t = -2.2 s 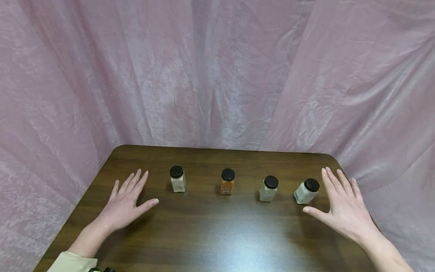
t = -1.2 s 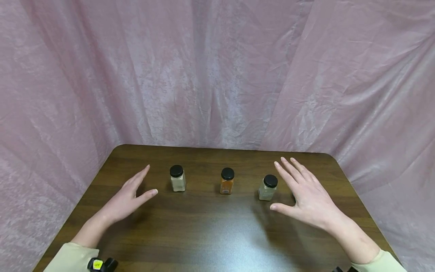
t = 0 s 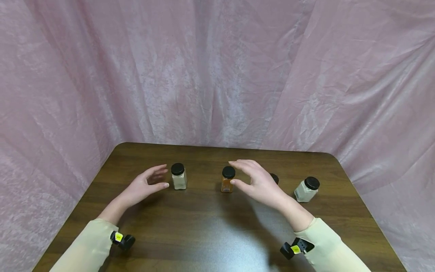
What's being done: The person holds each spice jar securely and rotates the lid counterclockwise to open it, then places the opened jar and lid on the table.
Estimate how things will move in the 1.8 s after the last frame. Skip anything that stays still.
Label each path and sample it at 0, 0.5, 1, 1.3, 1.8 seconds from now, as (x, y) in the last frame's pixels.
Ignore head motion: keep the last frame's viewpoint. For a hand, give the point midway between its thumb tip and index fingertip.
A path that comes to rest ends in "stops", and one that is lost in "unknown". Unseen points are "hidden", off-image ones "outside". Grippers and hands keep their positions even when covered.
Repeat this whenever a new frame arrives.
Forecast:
left hand: (165, 174) (171, 174) (174, 173) stops
right hand: (228, 172) (214, 171) (201, 169) (192, 170) (183, 169)

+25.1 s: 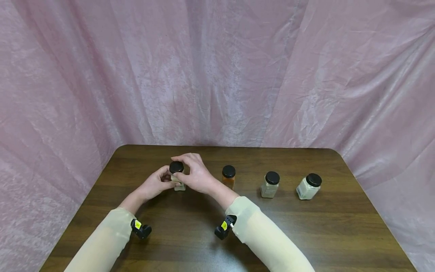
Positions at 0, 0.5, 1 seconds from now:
black spice jar lid: (176, 167) (175, 171) (171, 181)
right hand: (171, 166) (169, 171) (167, 183)

